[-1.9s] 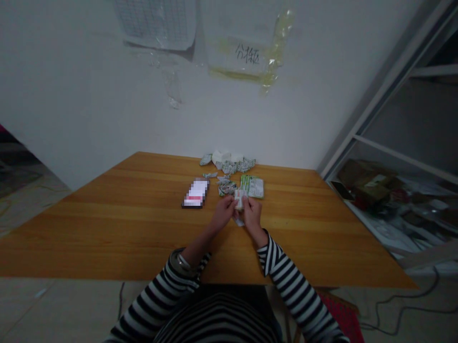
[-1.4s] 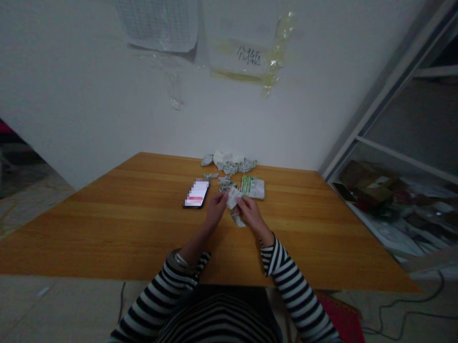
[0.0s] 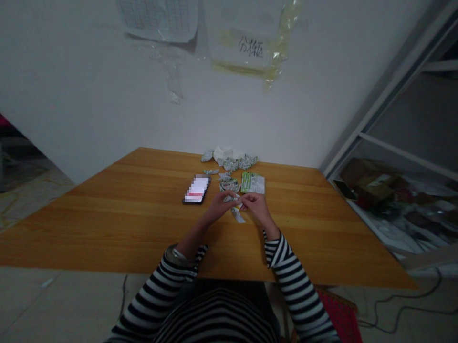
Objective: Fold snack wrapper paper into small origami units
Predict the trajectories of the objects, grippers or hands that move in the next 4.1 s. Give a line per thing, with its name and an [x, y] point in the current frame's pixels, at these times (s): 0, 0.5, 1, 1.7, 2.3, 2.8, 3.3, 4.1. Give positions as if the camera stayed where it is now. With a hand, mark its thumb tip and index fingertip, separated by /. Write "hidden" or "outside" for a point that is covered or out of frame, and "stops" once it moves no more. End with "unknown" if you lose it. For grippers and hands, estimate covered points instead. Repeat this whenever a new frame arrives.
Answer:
left hand: [240, 202]/[236, 201] [234, 194]/[231, 198] [233, 192]/[230, 197] [236, 196]/[234, 200] [235, 194]/[233, 199] stops

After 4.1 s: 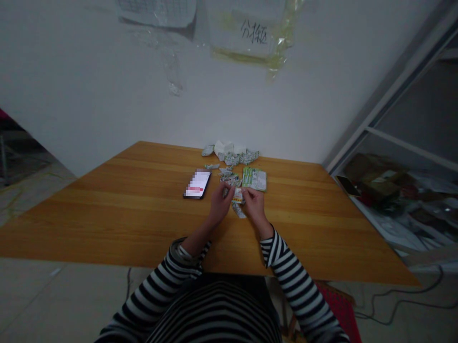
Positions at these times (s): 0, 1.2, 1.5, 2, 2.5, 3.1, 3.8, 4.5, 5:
right hand: [243, 189]/[238, 194] [241, 191]/[237, 193] [237, 192]/[234, 199] [231, 196]/[231, 199] [241, 197]/[236, 191] [236, 194]/[235, 192] [242, 189]/[242, 191] stops

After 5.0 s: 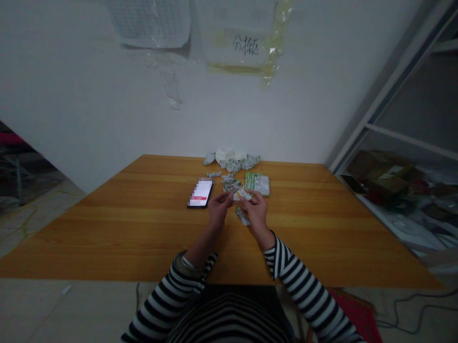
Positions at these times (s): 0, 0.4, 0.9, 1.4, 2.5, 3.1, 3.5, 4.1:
small white printed wrapper paper square: [241, 195] [242, 196] [239, 199] [240, 198] [236, 206] [237, 201] [238, 198] [239, 194]
left hand: [235, 195]/[233, 193] [239, 197]/[239, 198] [238, 196]/[237, 201] [239, 199]/[236, 206] [239, 201]/[235, 207] [241, 204]/[236, 202] [237, 199]/[236, 196] [238, 196]/[237, 196]
right hand: [241, 197]/[245, 193] [240, 198]/[243, 192] [240, 199]/[244, 206] [241, 199]/[242, 202] [241, 206]/[235, 201] [242, 199]/[242, 200] stops

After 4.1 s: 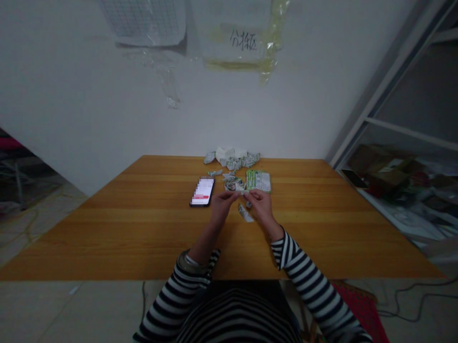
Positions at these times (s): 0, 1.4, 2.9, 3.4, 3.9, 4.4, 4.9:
left hand: [240, 193]/[239, 194] [239, 192]/[244, 192] [240, 196]/[243, 191] [240, 195]/[240, 188] [245, 203]/[243, 191] stops
right hand: [244, 194]/[245, 194] [239, 198]/[238, 190] [241, 200]/[238, 188] [246, 196]/[242, 191] [247, 204]/[243, 188] stops

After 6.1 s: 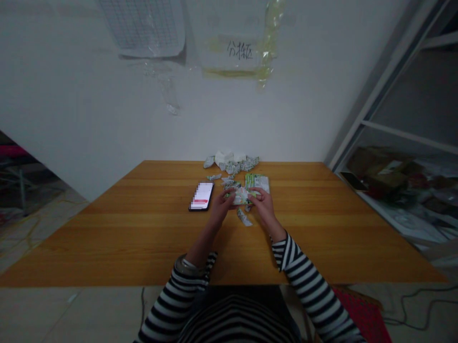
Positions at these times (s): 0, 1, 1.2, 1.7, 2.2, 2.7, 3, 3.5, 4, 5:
small white printed wrapper paper square: [242, 196] [240, 198] [241, 199] [243, 205] [246, 208] [240, 201] [235, 200] [241, 197] [239, 197] [244, 200]
left hand: [237, 194]/[236, 190] [237, 199]/[237, 196] [239, 201]/[240, 198] [243, 201]/[243, 208] [247, 210]/[253, 208] [236, 202]/[240, 196] [234, 203]/[238, 194] [237, 197]/[241, 190] [236, 194]/[239, 187] [239, 205]/[242, 208]
right hand: [248, 195]/[249, 190] [247, 199]/[243, 196] [246, 199]/[243, 198] [250, 198]/[245, 197] [250, 199]/[245, 199] [244, 202]/[241, 192] [238, 205]/[234, 200] [249, 199]/[243, 198] [241, 200]/[240, 198] unknown

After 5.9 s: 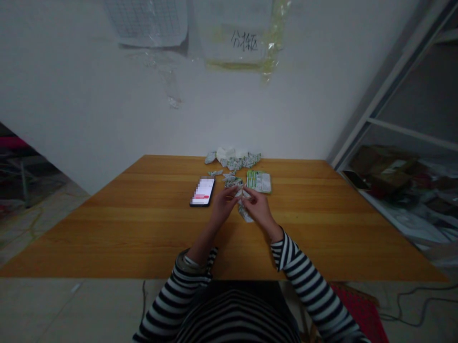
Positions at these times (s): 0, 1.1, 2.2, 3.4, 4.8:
left hand: [241, 197]/[239, 188] [240, 194]/[240, 196] [243, 198]/[244, 198] [245, 205]/[246, 197] [238, 192]/[238, 184]
right hand: [243, 198]/[242, 187] [241, 199]/[235, 190] [249, 194]/[247, 194] [247, 201]/[247, 200] [246, 202]/[242, 195]

